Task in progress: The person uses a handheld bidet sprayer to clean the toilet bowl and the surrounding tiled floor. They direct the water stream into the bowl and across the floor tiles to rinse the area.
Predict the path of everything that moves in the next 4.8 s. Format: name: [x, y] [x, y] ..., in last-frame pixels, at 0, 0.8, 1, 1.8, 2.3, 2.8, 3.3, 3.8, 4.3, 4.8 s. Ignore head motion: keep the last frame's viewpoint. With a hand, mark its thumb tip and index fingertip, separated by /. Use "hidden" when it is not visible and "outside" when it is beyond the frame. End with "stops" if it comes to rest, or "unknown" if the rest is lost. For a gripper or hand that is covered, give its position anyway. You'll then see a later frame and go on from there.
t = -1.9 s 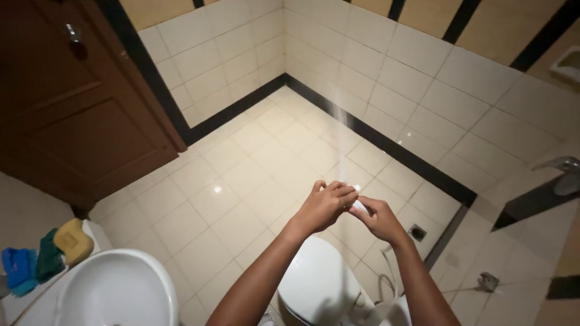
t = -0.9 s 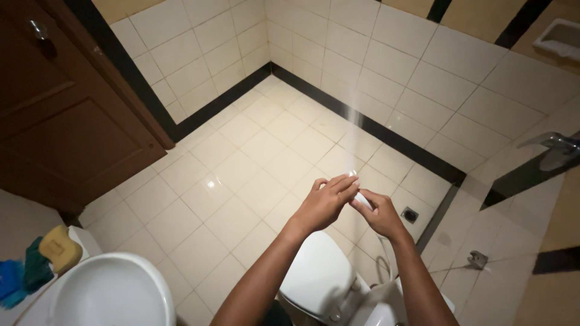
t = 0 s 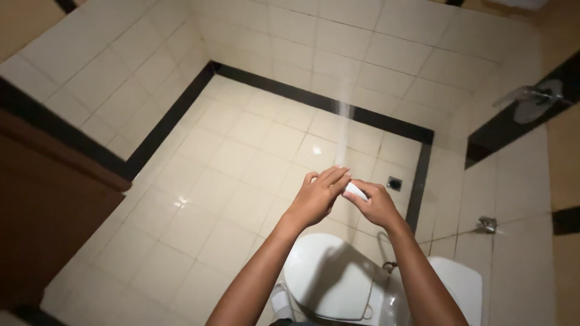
white handheld bidet sprayer: [354, 189] [388, 181] [395, 185] [428, 205] [440, 208] [449, 211] [446, 213] [439, 223] [437, 229] [453, 229]
left hand: [332, 191]/[349, 176] [369, 173]/[384, 166] [375, 177]/[392, 170] [407, 193]/[428, 189] [419, 197]/[439, 195] [424, 203]/[448, 199] [420, 205]/[447, 202] [414, 212]/[439, 212] [412, 216]/[439, 217] [431, 218]/[455, 218]
right hand: [345, 194]/[345, 182] [376, 181]/[380, 173] [384, 184]/[389, 177] [415, 203]/[422, 196] [424, 206]/[437, 193] [436, 215]/[450, 198] [434, 216]/[450, 202] [425, 222]/[439, 210] [426, 228]/[438, 215] [439, 228]/[451, 215]

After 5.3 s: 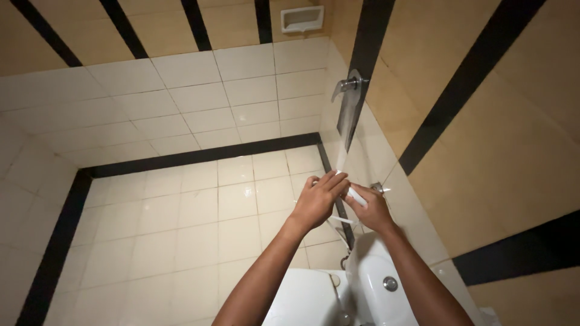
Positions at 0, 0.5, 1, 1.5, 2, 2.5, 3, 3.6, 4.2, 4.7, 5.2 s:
white handheld bidet sprayer: [353, 193] [366, 188] [373, 185] [374, 183] [363, 184] [359, 192] [349, 206] [324, 211] [309, 214] [299, 214] [295, 226]
left hand: [333, 195]/[347, 182] [345, 190]/[358, 175] [347, 188]/[366, 171] [348, 188]/[367, 168] [341, 187]/[356, 169] [337, 194]/[352, 177] [327, 206]/[342, 191] [299, 211]/[316, 197] [285, 214]/[300, 199] [274, 219]/[290, 202] [267, 231]/[287, 211]
right hand: [348, 197]/[350, 184] [357, 191]/[358, 178] [365, 188]/[367, 175] [367, 185]/[365, 172] [354, 188]/[355, 174] [349, 195]/[351, 183] [341, 207]/[345, 195] [319, 213]/[324, 200] [305, 216]/[310, 202] [294, 218]/[298, 203] [287, 233]/[294, 224]

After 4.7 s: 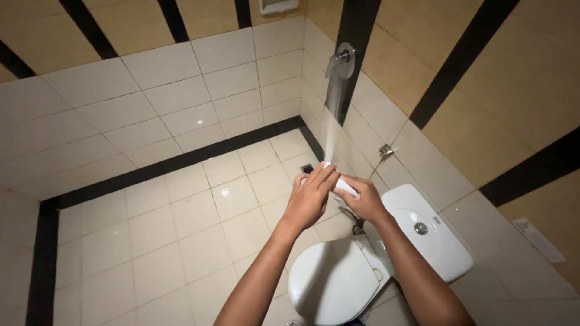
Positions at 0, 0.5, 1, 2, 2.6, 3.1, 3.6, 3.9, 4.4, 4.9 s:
white handheld bidet sprayer: [343, 184] [340, 197] [342, 204] [342, 184] [349, 168] [355, 157] [361, 151] [361, 151] [364, 153] [358, 158]
left hand: [323, 192]/[338, 173] [316, 206]/[334, 182] [317, 209]/[336, 186] [320, 193]/[336, 168] [337, 176]/[341, 152] [348, 159]/[345, 146] [352, 153]/[350, 142] [352, 156]/[351, 141] [354, 158]/[354, 144] [351, 162]/[349, 150]
right hand: [336, 190]/[335, 175] [330, 206]/[332, 197] [333, 207]/[333, 197] [335, 190]/[335, 176] [343, 176]/[344, 164] [351, 166]/[353, 153] [357, 161]/[358, 147] [358, 161]/[358, 147] [360, 166]/[359, 150] [354, 173]/[353, 158]

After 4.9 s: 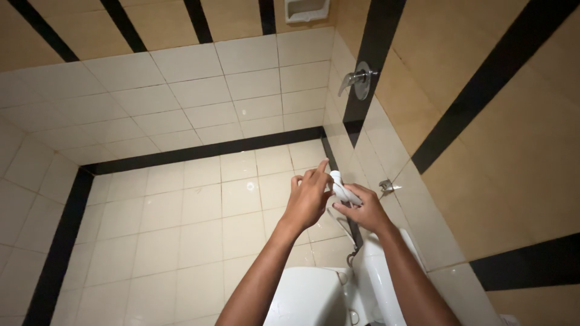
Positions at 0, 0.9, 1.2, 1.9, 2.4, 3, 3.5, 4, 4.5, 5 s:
white handheld bidet sprayer: [343, 191] [327, 212] [327, 211] [325, 209] [326, 210] [336, 212] [342, 213] [343, 214] [338, 214] [335, 218]
left hand: [330, 195]/[329, 183] [311, 217]/[312, 207] [313, 218]/[312, 207] [314, 216]/[311, 203] [314, 218]/[312, 204] [324, 218]/[325, 200] [332, 219]/[335, 201] [332, 220]/[333, 206] [326, 220]/[325, 208] [323, 223]/[323, 206]
right hand: [336, 206]/[339, 190] [317, 230]/[324, 211] [317, 229]/[323, 209] [315, 224]/[322, 207] [319, 223]/[324, 208] [330, 221]/[335, 208] [335, 222]/[338, 210] [336, 223]/[339, 210] [331, 222]/[335, 211] [327, 225]/[330, 216]

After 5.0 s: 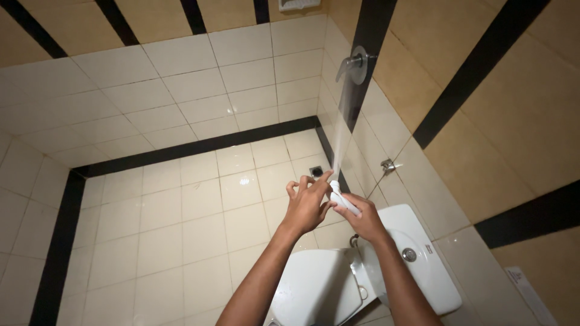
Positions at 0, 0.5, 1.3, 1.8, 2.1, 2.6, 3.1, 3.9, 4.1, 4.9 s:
white handheld bidet sprayer: [343, 200] [337, 207] [314, 215] [299, 227] [287, 229] [268, 222] [252, 220] [279, 216] [287, 217] [292, 218]
left hand: [333, 205]/[332, 189] [328, 211]/[326, 185] [305, 219]/[299, 192] [284, 230]/[290, 225] [274, 231]/[275, 226] [256, 229]/[254, 222] [240, 230]/[239, 222] [256, 223]/[263, 219] [265, 222]/[272, 219] [270, 221]/[281, 215]
right hand: [336, 208]/[337, 199] [331, 215]/[332, 207] [308, 222]/[311, 210] [292, 230]/[292, 218] [280, 234]/[281, 223] [262, 230]/[260, 217] [247, 229]/[247, 219] [272, 224]/[271, 212] [278, 224]/[278, 213] [283, 223]/[285, 210]

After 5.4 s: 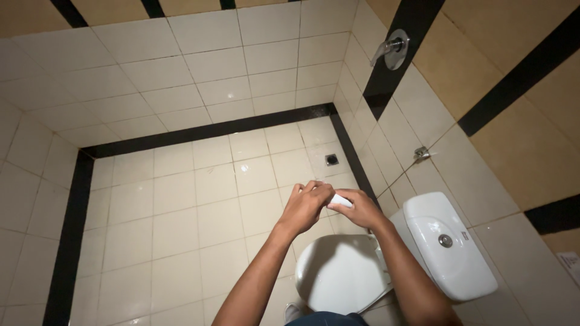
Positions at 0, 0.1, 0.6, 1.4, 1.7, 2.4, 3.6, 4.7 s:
white handheld bidet sprayer: [339, 199] [339, 199] [338, 198] [349, 207] [359, 212] [396, 224] [431, 209] [425, 189]
left hand: [319, 203]/[330, 198] [318, 201]/[330, 198] [319, 202]/[328, 198] [325, 210]/[338, 205] [335, 212]/[351, 207] [372, 218]/[395, 214] [412, 202]/[432, 196] [416, 187]/[425, 170]
right hand: [329, 206]/[329, 195] [329, 206]/[329, 194] [329, 205]/[327, 195] [337, 213]/[336, 199] [348, 216]/[348, 204] [381, 225]/[384, 217] [418, 210]/[418, 201] [414, 188]/[417, 177]

